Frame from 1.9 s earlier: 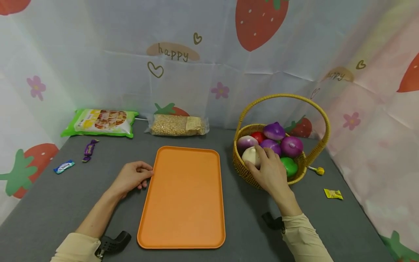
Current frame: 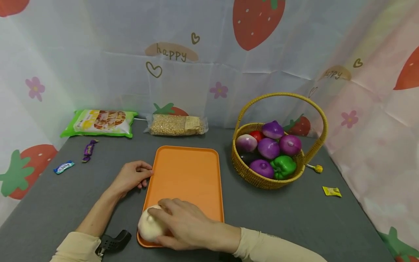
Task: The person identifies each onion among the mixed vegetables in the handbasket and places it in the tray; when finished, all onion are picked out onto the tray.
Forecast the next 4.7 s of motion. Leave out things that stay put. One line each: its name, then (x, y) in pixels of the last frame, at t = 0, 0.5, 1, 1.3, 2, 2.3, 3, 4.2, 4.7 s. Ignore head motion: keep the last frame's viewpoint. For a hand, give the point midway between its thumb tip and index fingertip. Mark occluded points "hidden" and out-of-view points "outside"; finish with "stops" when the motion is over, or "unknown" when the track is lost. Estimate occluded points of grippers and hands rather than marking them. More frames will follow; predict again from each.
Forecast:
dark purple onion: (272, 130) (272, 130) (272, 130) (272, 130) (272, 130) (272, 130) (272, 130) (268, 129) (261, 130)
right hand: (154, 218) (154, 217) (154, 216) (155, 217) (154, 218) (154, 219) (223, 149) (258, 127) (253, 127)

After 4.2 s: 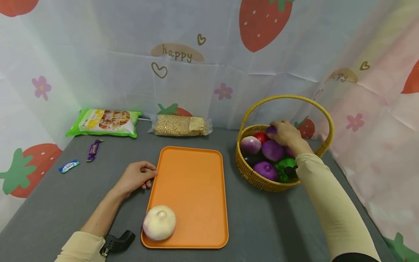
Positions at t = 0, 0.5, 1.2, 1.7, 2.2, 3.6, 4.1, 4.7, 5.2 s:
dark purple onion: (273, 131) (266, 132) (208, 202) (193, 222) (191, 228) stops
right hand: (262, 129) (258, 129) (206, 200) (192, 221) (190, 227) (187, 228) (215, 177) (276, 131) (278, 139)

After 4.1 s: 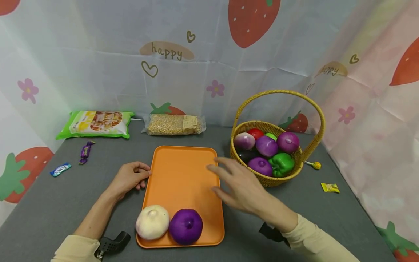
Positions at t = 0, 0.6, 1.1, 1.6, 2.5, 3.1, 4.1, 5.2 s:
magenta onion: (288, 143) (288, 143) (283, 142) (284, 141) (233, 181) (212, 202) (207, 205) (209, 205)
right hand: (208, 175) (270, 127) (272, 135) (275, 136) (223, 177) (207, 197) (203, 203) (211, 181)

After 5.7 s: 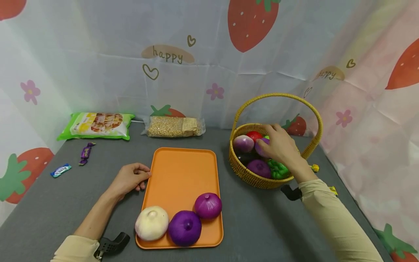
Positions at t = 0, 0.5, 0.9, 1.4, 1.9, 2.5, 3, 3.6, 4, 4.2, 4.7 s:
light purple onion: (263, 147) (262, 146) (262, 147) (260, 138) (223, 159) (208, 178) stops
right hand: (252, 134) (254, 140) (254, 142) (252, 135) (218, 159) (203, 177) (204, 178) (205, 178) (218, 164) (236, 156) (249, 162)

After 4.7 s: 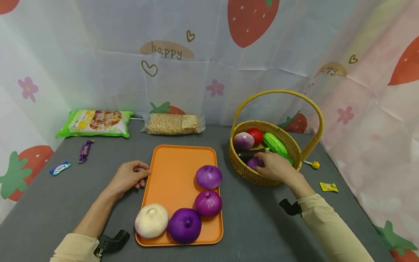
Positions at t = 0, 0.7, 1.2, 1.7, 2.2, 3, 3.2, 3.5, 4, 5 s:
purple onion: (256, 164) (256, 149) (235, 143) (210, 146) (205, 153) stops
right hand: (249, 160) (246, 145) (225, 143) (204, 144) (201, 150) (203, 151) (203, 150) (206, 142) (235, 131) (235, 143)

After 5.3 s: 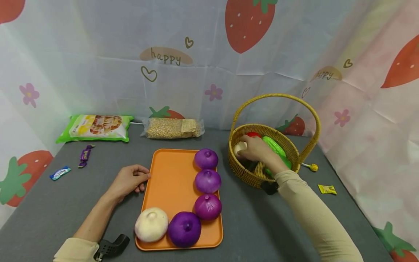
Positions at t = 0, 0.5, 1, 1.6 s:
small white and purple onion: (241, 149) (242, 137) (190, 168) (178, 191)
right hand: (235, 145) (236, 134) (190, 167) (180, 185)

